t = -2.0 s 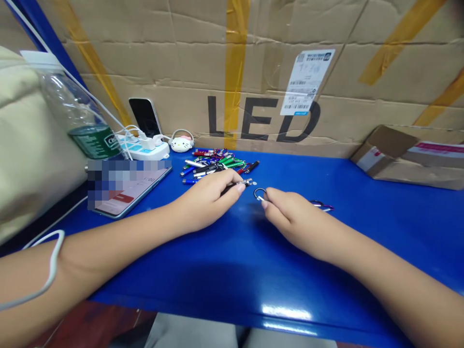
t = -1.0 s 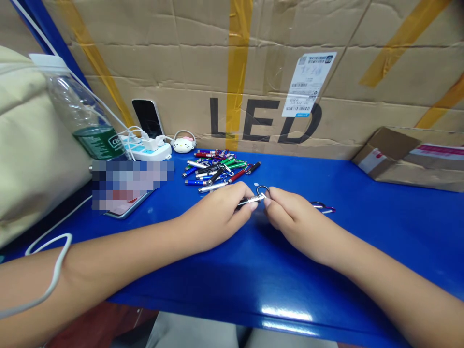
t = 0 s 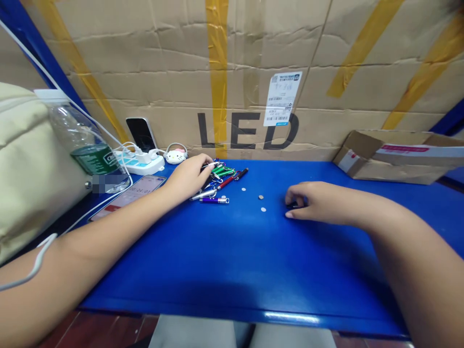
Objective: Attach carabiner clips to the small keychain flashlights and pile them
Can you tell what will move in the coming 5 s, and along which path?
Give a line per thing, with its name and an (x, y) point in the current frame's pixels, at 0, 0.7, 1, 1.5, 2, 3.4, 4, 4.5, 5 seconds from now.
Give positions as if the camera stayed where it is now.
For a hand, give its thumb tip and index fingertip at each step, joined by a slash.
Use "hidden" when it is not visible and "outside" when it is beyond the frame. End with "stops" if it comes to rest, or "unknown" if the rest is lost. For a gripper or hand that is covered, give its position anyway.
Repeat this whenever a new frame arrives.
black keychain flashlight: hidden hidden hidden (245, 165) (222, 193) (233, 204) (233, 202) (234, 198) (186, 159)
black carabiner clip: (292, 205) (284, 200) (279, 200) (265, 179) (237, 201) (243, 194) (241, 195) (239, 194) (190, 156)
left hand: (213, 165)/(213, 165) (240, 173)/(245, 179) (245, 172)/(246, 178) (240, 168)/(242, 171) (233, 194)/(222, 203) (235, 209)/(232, 215) (235, 207)/(234, 205) (233, 203)/(229, 200) (192, 159)/(190, 164)
right hand: (287, 212)/(287, 208) (299, 205)/(294, 205) (280, 203)/(285, 204) (270, 179)/(268, 188) (238, 208)/(240, 207) (247, 200)/(253, 211) (245, 198)/(251, 212) (244, 200)/(251, 213) (252, 189)/(255, 193)

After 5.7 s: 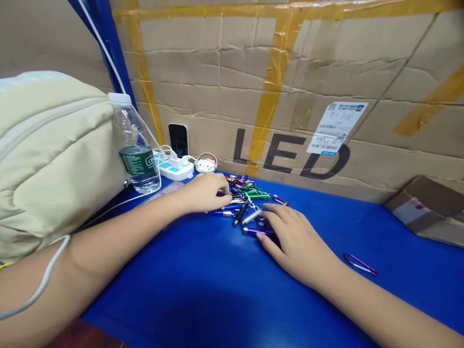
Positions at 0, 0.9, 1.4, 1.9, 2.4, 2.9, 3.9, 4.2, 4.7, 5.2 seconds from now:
pile of colorful keychain flashlights: (244, 198) (250, 203) (252, 202) (255, 204) (253, 201) (256, 201) (264, 203) (264, 203) (271, 205) (271, 202)
left hand: (230, 196)/(228, 196) (244, 197)/(242, 185) (239, 207)/(232, 191) (244, 199)/(239, 186) (226, 183)/(226, 185) (234, 185)/(233, 177) (242, 206)/(241, 193) (246, 217)/(255, 202) (234, 209)/(241, 199) (250, 222)/(257, 209)
right hand: (260, 232)/(259, 216) (257, 240)/(257, 224) (247, 252)/(246, 230) (247, 249)/(239, 221) (250, 246)/(246, 222) (250, 246)/(244, 223) (251, 249)/(245, 225) (257, 255)/(241, 235) (258, 257)/(244, 234) (263, 241)/(249, 219)

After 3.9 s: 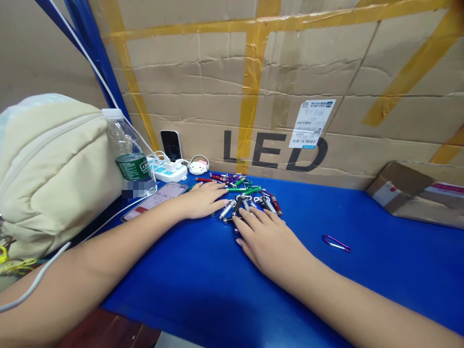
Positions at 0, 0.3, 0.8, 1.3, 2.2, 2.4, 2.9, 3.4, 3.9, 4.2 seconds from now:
purple carabiner clip: (336, 243) (336, 243) (336, 243) (336, 243) (336, 243) (338, 244) (302, 235) (272, 231) stops
purple keychain flashlight: hidden hidden hidden hidden (240, 219) (242, 219) (247, 219) (251, 219) stops
left hand: (230, 201)/(230, 189) (233, 211)/(242, 196) (223, 204)/(231, 196) (237, 214)/(244, 203) (251, 232)/(249, 220) (252, 239)/(254, 227) (244, 223)/(242, 222) (264, 225)/(250, 231) (262, 225)/(247, 232) (264, 225)/(251, 235)
right hand: (237, 237)/(232, 217) (242, 242)/(229, 227) (243, 243)/(232, 225) (247, 229)/(235, 211) (280, 199)/(291, 210) (326, 233)/(331, 230) (312, 241)/(315, 245) (274, 235)/(280, 234) (267, 235)/(273, 237) (272, 233)/(278, 236)

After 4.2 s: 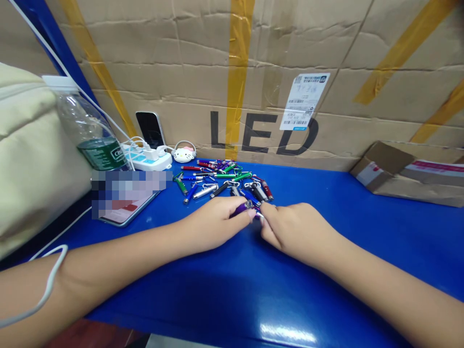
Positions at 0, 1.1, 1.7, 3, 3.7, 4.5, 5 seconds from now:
purple carabiner clip: (260, 217) (264, 205) (257, 211) (262, 204) (260, 211) (260, 219) (261, 218)
purple keychain flashlight: (241, 208) (244, 208) (247, 207) (252, 203) (241, 213) stops
left hand: (255, 212)/(241, 222) (252, 199)/(255, 217) (254, 211)/(246, 223) (251, 201)/(258, 197) (243, 216)/(244, 213) (236, 219)/(238, 217) (240, 212)/(239, 206)
right hand: (263, 219)/(269, 221) (264, 208)/(270, 207) (260, 217)/(252, 215) (262, 212)/(259, 201) (266, 208)/(261, 209) (280, 204)/(276, 203) (277, 210)/(275, 210)

